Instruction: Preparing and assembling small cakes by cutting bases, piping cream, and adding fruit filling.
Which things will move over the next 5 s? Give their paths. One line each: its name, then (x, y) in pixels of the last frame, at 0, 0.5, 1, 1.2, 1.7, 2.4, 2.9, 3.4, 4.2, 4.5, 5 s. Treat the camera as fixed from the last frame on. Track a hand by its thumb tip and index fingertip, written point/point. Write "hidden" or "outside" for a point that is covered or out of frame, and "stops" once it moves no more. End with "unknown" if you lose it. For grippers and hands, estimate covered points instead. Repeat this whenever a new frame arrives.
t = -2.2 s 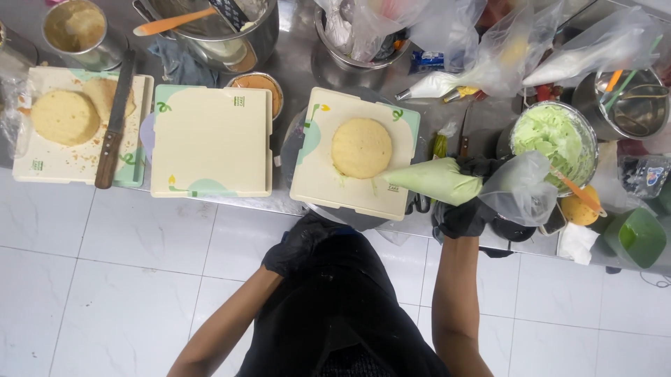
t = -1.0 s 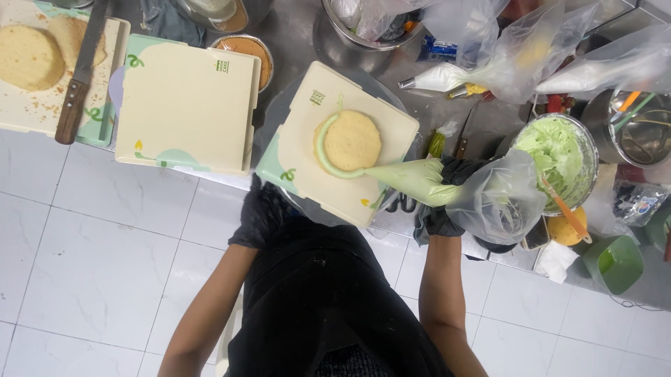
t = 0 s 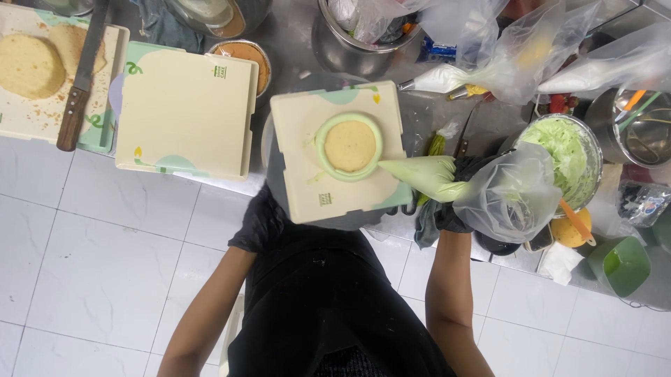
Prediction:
green cream piping bag: (432, 178) (427, 179) (549, 185) (622, 245) (579, 279) (569, 263) (622, 295) (562, 265) (474, 191) stops
black blueberry jam jar: hidden hidden (480, 211) (480, 211) (480, 211) (470, 209) (554, 222) (461, 188) (280, 108) (284, 104) (298, 95)
small wooden-handled spatula: (463, 137) (463, 137) (463, 137) (463, 137) (463, 137) (463, 137) (463, 137) (463, 137) (459, 126) (466, 133) (427, 182)
square cream cake board: (342, 152) (338, 150) (337, 148) (329, 145) stops
left hand: (282, 192)/(293, 181) (255, 177)/(276, 172) (263, 181)/(283, 183) (282, 198)/(290, 197) (373, 254)/(379, 244) (446, 229)/(461, 187) (497, 234)/(519, 182) (443, 188)/(440, 159) (199, 114)/(217, 73) (228, 97)/(227, 53) (255, 82)/(256, 32)
right hand: (482, 171)/(479, 157) (478, 173)/(479, 158) (565, 206)/(576, 198) (627, 269)/(613, 242) (585, 305)/(588, 300) (505, 238)/(507, 226) (496, 227)/(503, 218) (484, 203)/(495, 199) (444, 144)/(449, 145) (457, 142)/(461, 152) (458, 206)/(458, 188)

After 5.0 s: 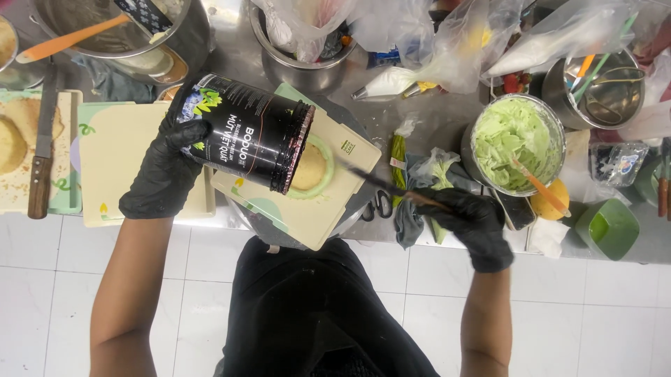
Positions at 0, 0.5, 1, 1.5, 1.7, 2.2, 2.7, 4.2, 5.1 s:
black blueberry jam jar: (247, 133) (242, 141) (234, 142) (224, 147) (222, 147) (215, 151) (233, 139) (460, 92) (471, 98)
small wooden-handled spatula: (396, 191) (346, 185) (341, 197) (347, 199) (345, 198) (359, 200) (341, 210) (491, 114) (389, 145)
left hand: (203, 129)/(201, 78) (200, 134)/(199, 86) (192, 134)/(197, 94) (175, 137)/(191, 119) (168, 137)/(189, 117) (159, 140)/(184, 114) (180, 134)/(202, 112) (414, 104)/(440, 95) (399, 200)/(401, 191)
right hand: (435, 206)/(432, 188) (376, 205)/(372, 180) (374, 211)/(369, 195) (380, 215)/(375, 200) (376, 214)/(372, 195) (386, 216)/(383, 202) (372, 226)/(368, 201) (509, 151)/(492, 131) (404, 172)/(392, 151)

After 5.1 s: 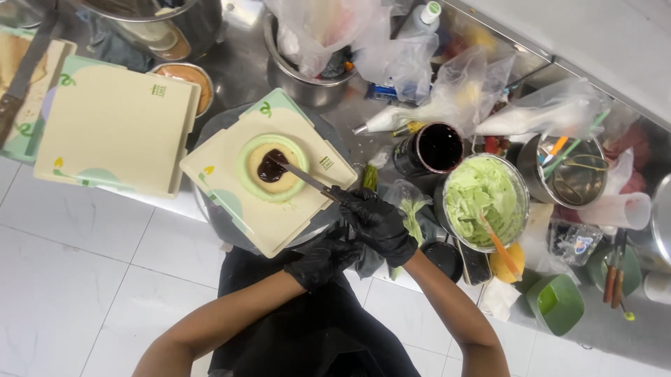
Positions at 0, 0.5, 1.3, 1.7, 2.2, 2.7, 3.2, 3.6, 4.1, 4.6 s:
small wooden-handled spatula: (325, 190) (336, 200) (341, 213) (328, 223) (329, 221) (331, 214) (339, 209) (338, 222) (342, 220) (338, 213)
round sponge cake layer: (273, 168) (290, 174) (299, 184) (295, 186) (296, 185) (294, 183) (302, 182) (305, 184) (306, 185) (299, 186)
square cream cake board: (269, 173) (289, 177) (292, 187) (291, 188) (293, 187) (292, 184) (302, 185) (303, 187) (302, 187) (295, 190)
round grey cake turntable: (273, 178) (290, 182) (292, 189) (292, 189) (294, 187) (292, 187) (301, 188) (302, 190) (303, 190) (297, 190)
left hand: (347, 240)/(353, 232) (280, 265)/(297, 256) (199, 210)/(218, 214) (184, 199)/(215, 204) (194, 201)/(219, 203) (195, 206)/(214, 206) (210, 209)/(234, 216) (208, 203)/(224, 209) stops
right hand: (346, 216)/(338, 194) (359, 224)/(355, 208) (361, 244)/(353, 230) (341, 256)/(336, 244) (346, 252)/(340, 237) (352, 248)/(343, 232) (359, 245)/(352, 227) (359, 251)/(350, 237) (361, 251)/(355, 236) (358, 244)/(350, 231)

